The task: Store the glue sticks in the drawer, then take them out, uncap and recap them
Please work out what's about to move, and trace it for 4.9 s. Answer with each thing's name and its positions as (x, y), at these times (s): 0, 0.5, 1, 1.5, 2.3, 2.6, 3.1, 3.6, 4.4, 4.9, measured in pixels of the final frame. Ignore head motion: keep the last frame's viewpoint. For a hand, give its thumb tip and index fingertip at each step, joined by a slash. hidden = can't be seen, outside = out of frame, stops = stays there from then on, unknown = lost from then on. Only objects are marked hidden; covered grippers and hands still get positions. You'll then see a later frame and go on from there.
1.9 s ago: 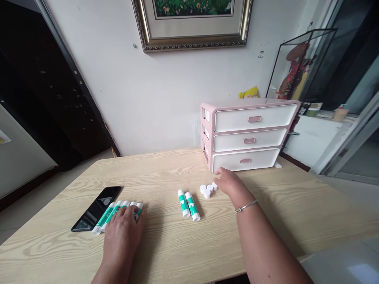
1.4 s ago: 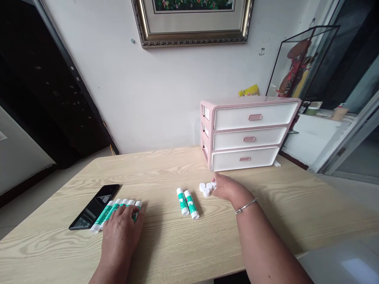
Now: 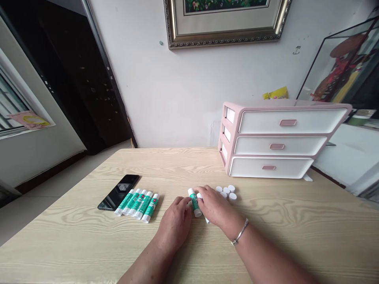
green and white glue stick: (203, 205) (209, 208) (189, 203) (193, 210) (174, 199) (171, 202) (168, 204) (159, 203) stops
green and white glue stick: (194, 202) (194, 202) (194, 202) (194, 202) (194, 202) (194, 202) (194, 202) (197, 198) (184, 206) (191, 211)
small white cap: (200, 196) (202, 193) (194, 194) (207, 185) (225, 171) (227, 175) (223, 183) (225, 185) stops
small white cap: (191, 192) (191, 192) (191, 192) (191, 192) (191, 192) (191, 192) (191, 192) (194, 191) (184, 196) (208, 182)
left hand: (188, 207)/(194, 199) (193, 208)/(194, 204) (193, 207)/(192, 201) (199, 212)/(202, 211) (177, 198)/(173, 201) (171, 203)/(166, 202) (166, 204)/(162, 203) (175, 204)/(176, 203) (189, 205)/(191, 204) (196, 213)/(197, 208)
right hand: (200, 198)/(194, 192) (202, 196)/(198, 185) (193, 194)/(190, 189) (197, 195)/(189, 196) (225, 170)/(224, 167) (226, 176)/(223, 173) (224, 181)/(221, 183) (194, 201)/(195, 194) (190, 204)/(182, 200) (192, 196)/(186, 199)

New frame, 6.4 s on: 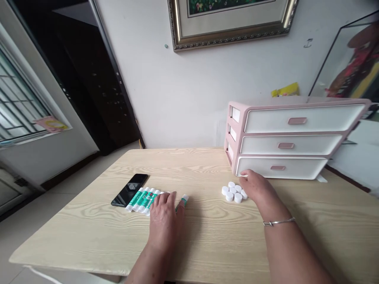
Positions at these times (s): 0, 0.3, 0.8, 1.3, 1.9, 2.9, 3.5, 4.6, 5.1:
green and white glue stick: (134, 199) (138, 198) (143, 196) (167, 191) (177, 193) stops
green and white glue stick: (140, 200) (143, 198) (148, 197) (170, 196) (175, 200) stops
green and white glue stick: (146, 200) (149, 195) (155, 200) (169, 206) (179, 205) (169, 215) stops
green and white glue stick: (152, 201) (156, 203) (158, 202) (172, 214) (177, 220) stops
green and white glue stick: (159, 196) (159, 196) (159, 212) (178, 220) (190, 224) (198, 226) stops
green and white glue stick: (166, 199) (166, 199) (166, 211) (192, 212) (191, 202) (196, 208) stops
green and white glue stick: (182, 203) (179, 209) (178, 210) (194, 197) (197, 194) (202, 194) (205, 192) (205, 201) (202, 200)
left hand: (178, 201)/(175, 194) (154, 193)/(145, 188) (162, 200)/(157, 192) (173, 210)/(178, 198) (178, 207)/(182, 189) (162, 198)/(167, 195) (165, 197)/(167, 198) (165, 200)/(167, 200) (161, 180)/(167, 181)
right hand: (242, 177)/(240, 175) (219, 179)/(214, 177) (169, 224)/(173, 201) (200, 220)/(186, 199) (192, 226)/(186, 199) (210, 208)/(205, 203) (211, 200)/(204, 197) (216, 205)/(210, 201) (199, 184)/(198, 183)

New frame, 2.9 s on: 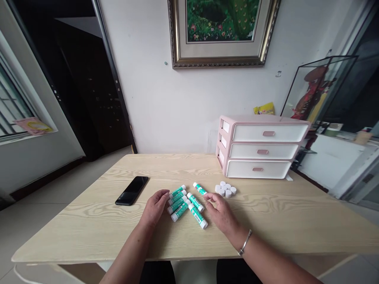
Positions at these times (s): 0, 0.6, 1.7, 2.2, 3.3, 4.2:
left hand: (168, 192)/(171, 192) (170, 192)/(171, 195) (171, 194)/(171, 196) (170, 176)/(173, 178) (158, 166)/(166, 190) (158, 170)/(167, 196)
right hand: (207, 200)/(203, 197) (208, 196)/(202, 193) (212, 198)/(207, 195) (200, 179)/(199, 178) (221, 161)/(216, 182) (218, 166)/(216, 189)

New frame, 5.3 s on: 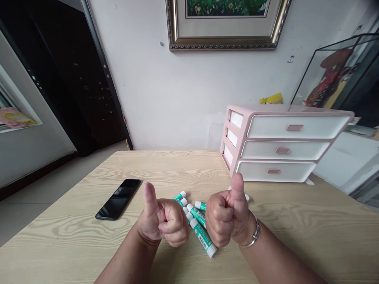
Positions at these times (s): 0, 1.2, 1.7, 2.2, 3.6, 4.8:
small white cap: hidden hidden hidden hidden (245, 206) (239, 228)
left hand: (147, 183)/(160, 225) (150, 184)/(162, 227) (150, 184)/(162, 226) (175, 178)/(171, 202) (213, 243)/(206, 233) (194, 245)/(193, 240)
right hand: (233, 174)/(231, 211) (231, 175)/(229, 215) (230, 175)/(229, 213) (216, 169)/(217, 192) (236, 201)/(237, 198) (232, 215)/(229, 215)

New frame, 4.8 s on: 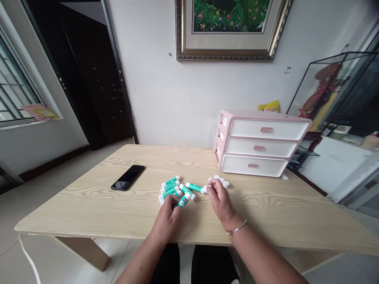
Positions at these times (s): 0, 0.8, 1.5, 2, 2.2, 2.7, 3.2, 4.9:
green and white glue stick: (183, 201) (186, 204) (188, 203) (187, 203) (187, 202) (184, 205) (171, 210) hidden
small white cap: (207, 189) (194, 195) (194, 193) (192, 194) (191, 194) (187, 198) (173, 199) hidden
left hand: (180, 206)/(179, 203) (191, 207)/(193, 200) (193, 207)/(196, 201) (193, 205)/(195, 199) (193, 205)/(196, 199) (188, 215)/(190, 207) (171, 193)/(178, 215) unknown
right hand: (207, 187)/(207, 189) (199, 191)/(195, 191) (200, 190)/(193, 189) (196, 194)/(188, 187) (195, 196)/(187, 186) (205, 187)/(197, 188) (204, 186)/(198, 189) (203, 186)/(197, 192)

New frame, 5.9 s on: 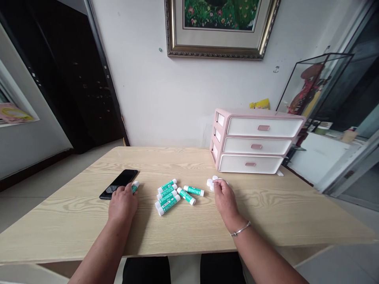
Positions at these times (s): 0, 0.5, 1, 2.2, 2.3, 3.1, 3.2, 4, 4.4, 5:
green and white glue stick: (169, 205) (169, 205) (172, 202) (174, 200) (175, 199) (182, 185) (181, 186) stops
small white cap: (213, 186) (213, 185) (213, 185) (206, 184) (203, 182) (194, 176) (193, 178) (191, 179) (189, 180) (186, 181)
left hand: (136, 190)/(131, 184) (141, 190)/(139, 186) (172, 207)/(173, 201) (178, 203)/(176, 198) unknown
right hand: (216, 181)/(213, 183) (214, 185)/(212, 183) (213, 188)/(212, 183) (207, 182)/(205, 182) (204, 179)/(202, 178) (198, 175)/(194, 174) (197, 176)/(193, 175) (195, 180)/(191, 176) (191, 183)/(188, 176) (190, 186)/(186, 177)

